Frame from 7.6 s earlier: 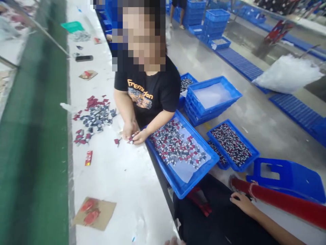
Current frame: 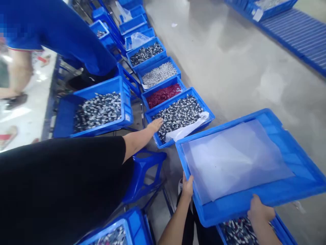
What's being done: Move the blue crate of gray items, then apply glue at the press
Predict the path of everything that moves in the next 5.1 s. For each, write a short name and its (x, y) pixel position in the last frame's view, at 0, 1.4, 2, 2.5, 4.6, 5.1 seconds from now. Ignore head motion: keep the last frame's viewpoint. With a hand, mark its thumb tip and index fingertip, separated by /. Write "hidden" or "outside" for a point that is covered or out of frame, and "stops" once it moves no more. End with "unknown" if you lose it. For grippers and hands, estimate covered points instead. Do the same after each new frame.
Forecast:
blue crate of gray and white pieces: (179, 116) (179, 116) (179, 116) (173, 119) (188, 125) (203, 138)
stack of empty blue crates: (250, 167) (252, 140) (267, 117) (267, 111) (250, 124) (250, 124)
left hand: (191, 171)/(190, 169) (172, 143)/(175, 144) (188, 150)/(197, 146) (193, 129)/(195, 130) (197, 150)/(194, 153) (226, 155)/(227, 157)
right hand: (253, 192)/(258, 198) (196, 158)/(198, 157) (237, 127)/(236, 132) (256, 102)/(257, 107) (203, 114)/(202, 110) (211, 115)/(208, 113)

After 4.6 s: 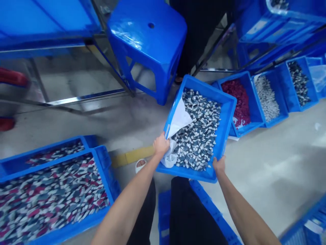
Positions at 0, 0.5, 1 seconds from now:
blue crate of gray and white pieces: (199, 129) (180, 147) (156, 166)
left hand: (168, 137)/(163, 133) (159, 173)/(156, 174) unknown
right hand: (211, 150)/(216, 149) (210, 160)/(210, 156) (195, 162)/(194, 158)

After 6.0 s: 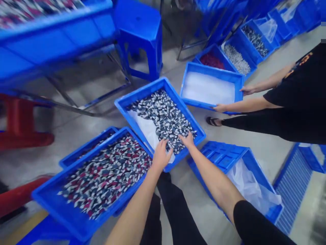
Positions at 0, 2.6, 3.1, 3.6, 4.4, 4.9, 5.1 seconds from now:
blue crate of gray and white pieces: (160, 121) (151, 129) stops
red plastic stool: (21, 122) (21, 122) outside outside outside hidden hidden
right hand: (179, 135)/(186, 131) outside outside outside outside/(14, 116) unknown

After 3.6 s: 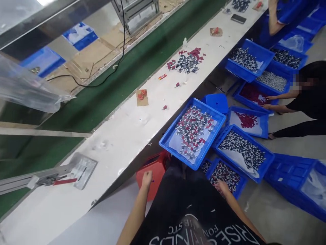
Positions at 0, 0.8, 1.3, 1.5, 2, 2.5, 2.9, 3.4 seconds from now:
small glue bottle with blue tip: (145, 120) (145, 120) (145, 120) (138, 126) (132, 133) (133, 145) (134, 143) (135, 143)
right hand: (212, 178)/(213, 181) (193, 163)/(195, 164) unknown

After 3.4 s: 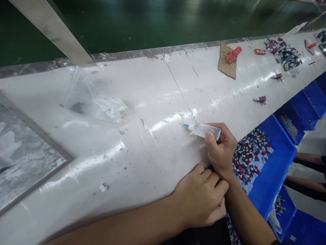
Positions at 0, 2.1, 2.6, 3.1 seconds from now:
small glue bottle with blue tip: (205, 131) (38, 157) (37, 159) (157, 128)
right hand: (207, 133)/(204, 130) (64, 150)/(87, 138) (65, 151)/(86, 140) (165, 115)/(166, 123)

